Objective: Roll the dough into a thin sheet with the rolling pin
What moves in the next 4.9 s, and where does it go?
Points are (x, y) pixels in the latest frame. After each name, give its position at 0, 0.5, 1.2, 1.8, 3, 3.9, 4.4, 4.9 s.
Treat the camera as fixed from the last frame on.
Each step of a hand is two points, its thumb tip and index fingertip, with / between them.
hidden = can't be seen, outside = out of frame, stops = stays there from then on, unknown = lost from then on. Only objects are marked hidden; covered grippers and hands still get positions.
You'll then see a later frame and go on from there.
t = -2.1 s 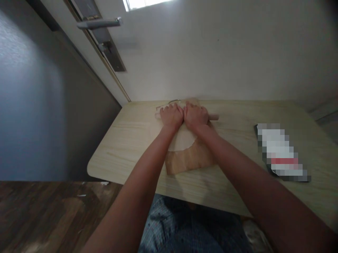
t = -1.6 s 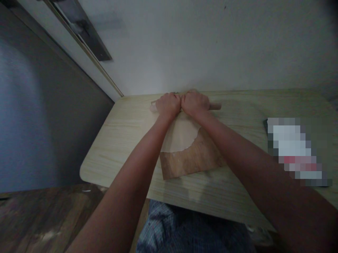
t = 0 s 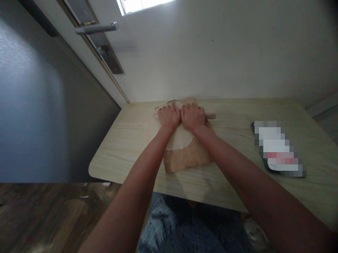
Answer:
wooden rolling pin: (184, 116) (185, 110) (184, 111) (184, 117) (185, 108) (184, 114) stops
left hand: (177, 108)/(175, 106) (176, 99)/(174, 102) (179, 102)/(174, 106) (176, 113)/(172, 109) (176, 97)/(175, 100) (176, 109)/(174, 112) (176, 111)/(174, 111) (177, 108)/(175, 109)
right hand: (182, 109)/(184, 111) (182, 99)/(184, 104) (182, 102)/(185, 107) (182, 116)/(183, 117) (180, 97)/(185, 102) (182, 110)/(183, 114) (182, 113)/(183, 114) (182, 110)/(182, 111)

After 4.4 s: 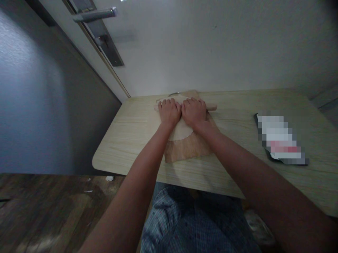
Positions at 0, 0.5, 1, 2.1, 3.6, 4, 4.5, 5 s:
wooden rolling pin: (185, 108) (186, 107) (185, 104) (185, 101) (184, 108) (185, 105) (185, 100) (184, 104)
left hand: (177, 103)/(175, 104) (178, 100)/(176, 101) (178, 97)/(175, 98) (180, 94)/(176, 98) (176, 107)/(173, 99) (177, 97)/(176, 97) (176, 90)/(174, 94) (177, 97)/(175, 99)
right hand: (183, 105)/(184, 107) (183, 102)/(183, 104) (182, 97)/(184, 99) (182, 93)/(185, 98) (181, 109)/(182, 103) (182, 99)/(182, 99) (182, 89)/(184, 93) (182, 98)/(184, 101)

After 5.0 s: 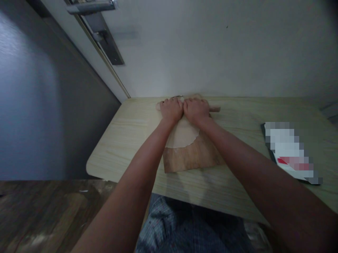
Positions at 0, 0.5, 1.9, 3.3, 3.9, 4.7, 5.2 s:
left hand: (181, 101)/(178, 102) (179, 103)/(174, 106) (178, 100)/(176, 102) (181, 91)/(176, 96) (178, 93)/(175, 96) (178, 108)/(174, 106) (179, 103)/(175, 106)
right hand: (185, 102)/(187, 105) (190, 105)/(191, 106) (188, 100)/(190, 104) (187, 92)/(190, 96) (185, 93)/(188, 97) (186, 110)/(188, 111) (186, 105)/(188, 108)

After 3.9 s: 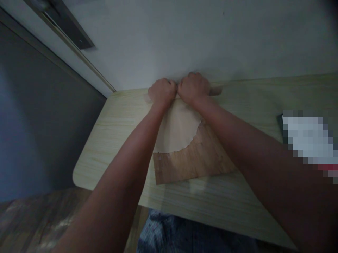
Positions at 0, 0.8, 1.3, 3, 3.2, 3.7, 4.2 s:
wooden rolling pin: (183, 95) (181, 107) (182, 104) (184, 90) (183, 94) (181, 104) (181, 105)
left hand: (170, 81)/(167, 86) (170, 102)/(165, 100) (171, 96)/(168, 98) (171, 76)/(169, 80) (172, 83)/(171, 87) (171, 100)/(168, 102) (175, 101)/(165, 106)
right hand: (179, 80)/(183, 85) (179, 104)/(183, 104) (180, 98)/(184, 100) (179, 74)/(185, 80) (180, 83)/(184, 89) (180, 103)/(182, 103) (179, 106)/(182, 105)

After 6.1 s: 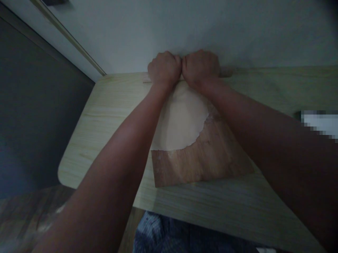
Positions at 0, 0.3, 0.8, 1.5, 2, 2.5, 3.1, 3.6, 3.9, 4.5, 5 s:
wooden rolling pin: (187, 76) (185, 83) (190, 105) (215, 96) (213, 97) (204, 94) (178, 96) (220, 90) (217, 108) (203, 140) (203, 127)
pale dough sheet: (175, 113) (175, 113) (175, 113) (169, 109) (168, 113) (160, 137) (174, 160) (189, 147) (191, 151) (194, 161) (194, 161)
wooden cutting board: (193, 129) (193, 129) (193, 129) (193, 129) (191, 133) (191, 150) (200, 151) (196, 138) stops
left hand: (175, 56)/(172, 63) (175, 71)/(170, 73) (181, 114)/(169, 91) (201, 88)/(183, 74) (198, 98)/(184, 82) (199, 159)/(200, 127) (220, 167)/(213, 130) (209, 122)/(189, 103) (213, 145)/(200, 119) (188, 127)/(183, 115) (192, 98)/(183, 99)
right hand: (182, 56)/(186, 66) (182, 74)/(184, 79) (191, 103)/(189, 99) (221, 91)/(213, 98) (218, 91)/(213, 98) (205, 88)/(203, 95) (180, 105)/(180, 97) (221, 96)/(218, 90) (218, 113)/(214, 103) (219, 133)/(214, 118) (224, 102)/(219, 96)

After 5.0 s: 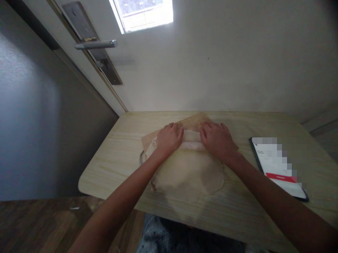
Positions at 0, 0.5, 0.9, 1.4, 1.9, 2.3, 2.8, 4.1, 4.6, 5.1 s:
wooden rolling pin: (192, 146) (192, 150) (187, 158) (187, 146) (186, 150) (188, 137) (185, 150) (187, 131) (188, 143) (186, 131)
left hand: (183, 128)/(179, 128) (180, 137)/(178, 133) (169, 153)/(168, 144) (172, 131)/(168, 123) (172, 141)/(170, 133) (172, 123)/(170, 121) (173, 147)/(172, 138) (174, 117)/(169, 123) (175, 140)/(173, 138) (173, 122)/(171, 125)
right hand: (202, 131)/(201, 127) (202, 140)/(202, 139) (204, 160)/(201, 149) (201, 135)/(202, 125) (201, 146)/(200, 136) (199, 126)/(200, 121) (198, 152)/(196, 140) (198, 120)/(200, 125) (197, 144)/(197, 134) (196, 124)/(197, 124)

